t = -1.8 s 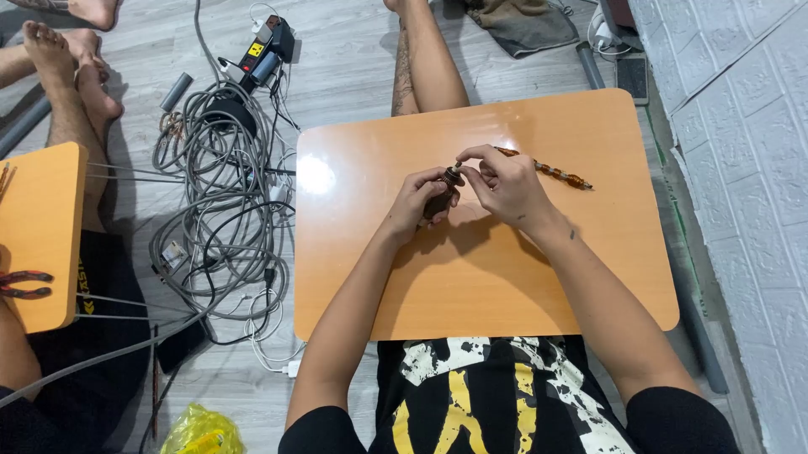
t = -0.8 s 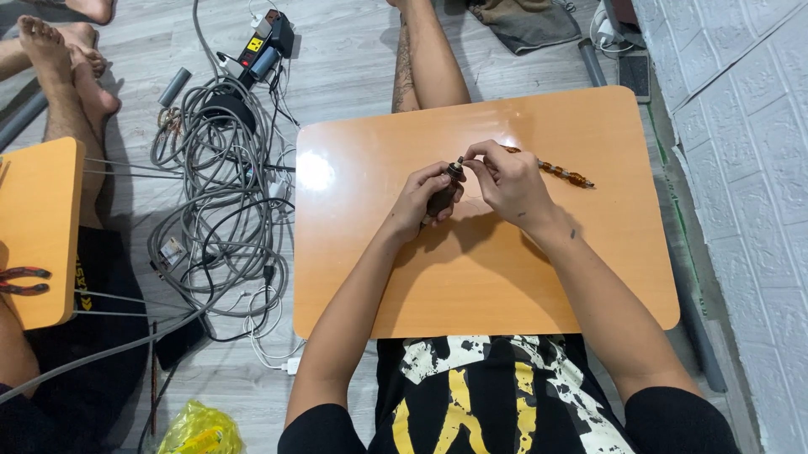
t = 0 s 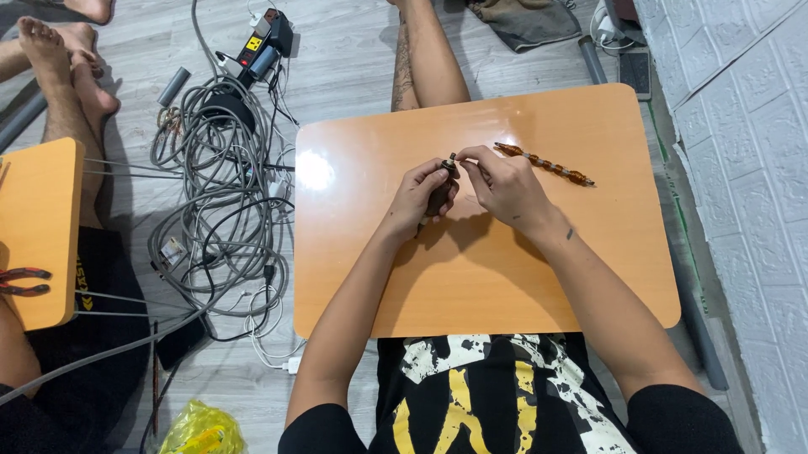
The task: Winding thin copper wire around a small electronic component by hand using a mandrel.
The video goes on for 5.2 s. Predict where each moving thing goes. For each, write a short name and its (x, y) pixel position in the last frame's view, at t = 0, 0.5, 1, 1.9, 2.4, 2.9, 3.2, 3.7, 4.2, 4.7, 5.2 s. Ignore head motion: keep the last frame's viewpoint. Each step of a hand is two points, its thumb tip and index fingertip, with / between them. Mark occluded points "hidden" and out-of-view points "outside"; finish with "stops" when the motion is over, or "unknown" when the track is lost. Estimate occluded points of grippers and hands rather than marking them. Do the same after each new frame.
left hand: (442, 171)/(456, 174) (445, 172)/(465, 156) (446, 185)/(458, 146) (446, 189)/(464, 161) (449, 186)/(460, 149) (446, 185)/(455, 148) (450, 184)/(459, 148) (450, 184)/(459, 148) (448, 184)/(457, 146) (448, 184)/(457, 149) (431, 182)/(445, 156)
right hand: (468, 160)/(460, 159) (475, 158)/(469, 154) (476, 160)/(476, 157) (474, 161)/(481, 141) (469, 169)/(475, 171) (462, 175)/(469, 174) (466, 173)/(471, 171) (466, 172)/(471, 171) (464, 172)/(469, 170) (460, 175)/(460, 169) (476, 190)/(474, 175)

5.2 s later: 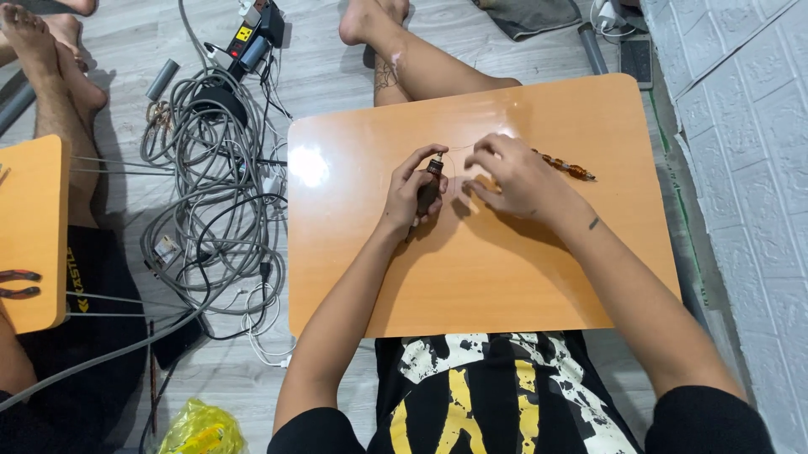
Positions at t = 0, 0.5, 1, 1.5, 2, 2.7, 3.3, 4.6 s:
brown cylindrical component with metal shaft: (428, 193) (437, 206) (455, 216) (472, 215) (473, 216) (478, 220) stops
thin copper wire: (453, 161) (465, 163) (481, 169) (485, 167) (488, 176) (492, 183) stops
left hand: (427, 174)/(441, 147) (438, 188)/(454, 159) (452, 201)/(468, 159) (468, 199)/(469, 153) (466, 199)/(475, 158) (481, 213)/(483, 166) stops
right hand: (474, 182)/(471, 167) (462, 222)/(468, 213) (488, 198)/(498, 206) (484, 198)/(486, 197) (494, 186)/(497, 178) (496, 192)/(504, 187) stops

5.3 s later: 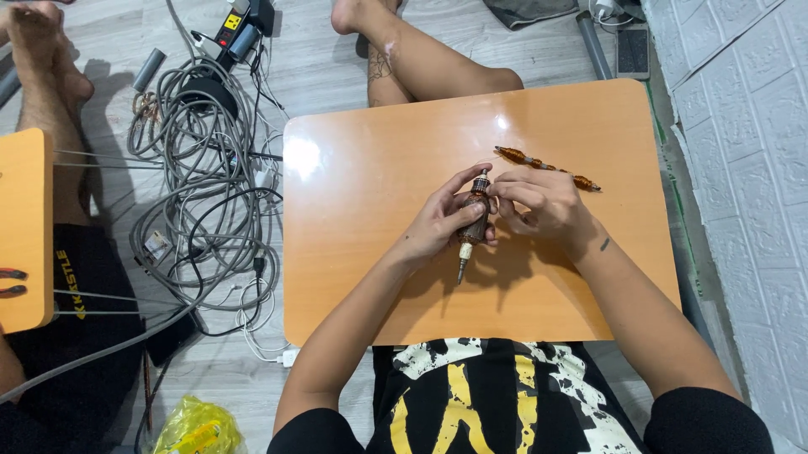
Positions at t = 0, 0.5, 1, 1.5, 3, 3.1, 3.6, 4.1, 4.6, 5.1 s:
brown cylindrical component with metal shaft: (475, 222) (476, 221) (477, 220) (475, 212) (473, 213) (472, 213) (462, 221) (453, 216) (460, 207) (461, 202)
thin copper wire: (490, 188) (491, 187) (491, 186) (483, 180) (486, 170) (486, 166) (483, 168) (480, 170) (477, 166) (478, 164)
left hand: (480, 208)/(488, 166) (482, 211)/(490, 166) (483, 209)/(487, 167) (487, 204)/(471, 156) (475, 204)/(475, 156) (473, 205)/(477, 157) (467, 207)/(483, 172) (460, 197)/(477, 169) (463, 202)/(476, 199) (468, 199)/(478, 205)
right hand: (500, 195)/(500, 190) (501, 198)/(496, 192) (502, 199)/(491, 185) (498, 192)/(489, 176) (506, 176)/(495, 169) (503, 170)/(492, 158) (489, 172)/(475, 157) (480, 179)/(482, 170) (484, 185)/(485, 183) (488, 181)/(488, 179)

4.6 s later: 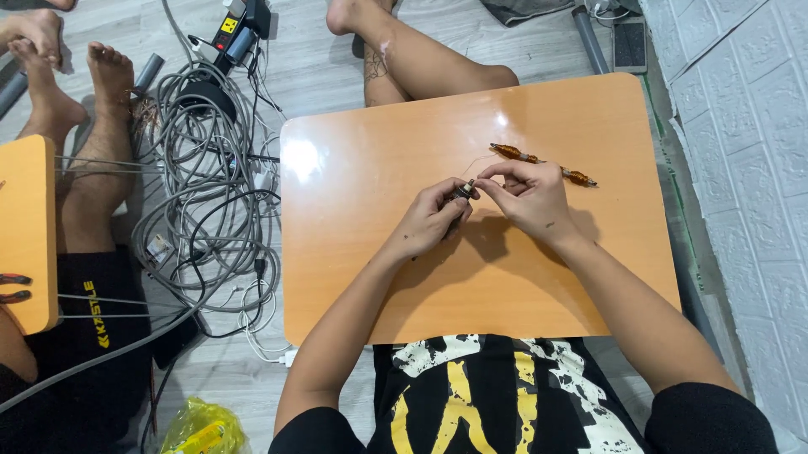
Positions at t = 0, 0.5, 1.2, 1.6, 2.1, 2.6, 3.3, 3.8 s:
left hand: (461, 201)/(474, 198) (466, 197)/(477, 203) (467, 197)/(480, 171) (463, 193)/(474, 176) (455, 189)/(461, 169) (456, 191)/(468, 196) stops

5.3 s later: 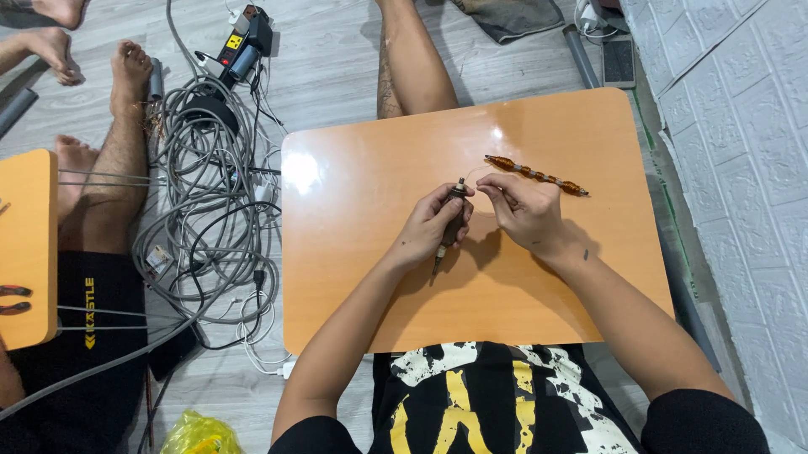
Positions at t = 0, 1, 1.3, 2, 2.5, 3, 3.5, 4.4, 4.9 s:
brown cylindrical component with metal shaft: (451, 224) (445, 218) (446, 220) (447, 217) (450, 215) (452, 212) (456, 215) (463, 223) (468, 226)
left hand: (458, 200)/(470, 192) (447, 198)/(463, 184) (448, 200)/(464, 186) (433, 204)/(461, 181) (440, 204)/(462, 179) (443, 204)/(463, 175) (451, 207)/(469, 179) (459, 215)/(480, 188) (467, 220)/(482, 190)
right hand: (485, 181)/(480, 181) (485, 179)/(478, 179) (486, 179)/(480, 179) (487, 178)/(480, 178) (486, 177)/(481, 177) (487, 175)/(482, 176) (490, 172)/(485, 173) stops

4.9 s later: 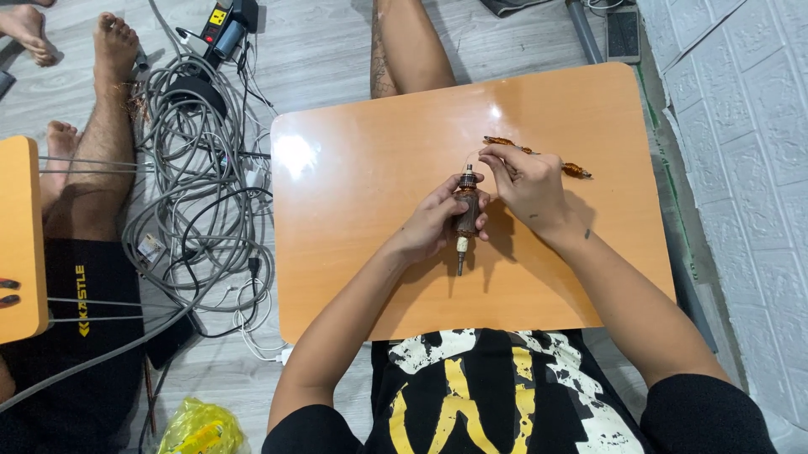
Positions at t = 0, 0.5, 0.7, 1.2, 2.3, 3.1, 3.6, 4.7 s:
brown cylindrical component with metal shaft: (466, 213) (465, 215) (462, 216) (453, 215) (454, 203) (451, 207) (453, 210) (444, 205)
left hand: (464, 207)/(480, 175) (464, 209)/(482, 180) (462, 207)/(482, 181) (460, 191)/(474, 191) (461, 185)/(471, 162) (458, 192)/(468, 166) (459, 195)/(471, 171) (448, 203)/(454, 161)
right hand: (487, 153)/(483, 152) (484, 154)/(480, 156) (483, 154)/(478, 156) (477, 161)/(474, 161) (479, 159)/(479, 158) (483, 158)/(481, 159) (480, 161)/(478, 162) (463, 180)/(461, 171)

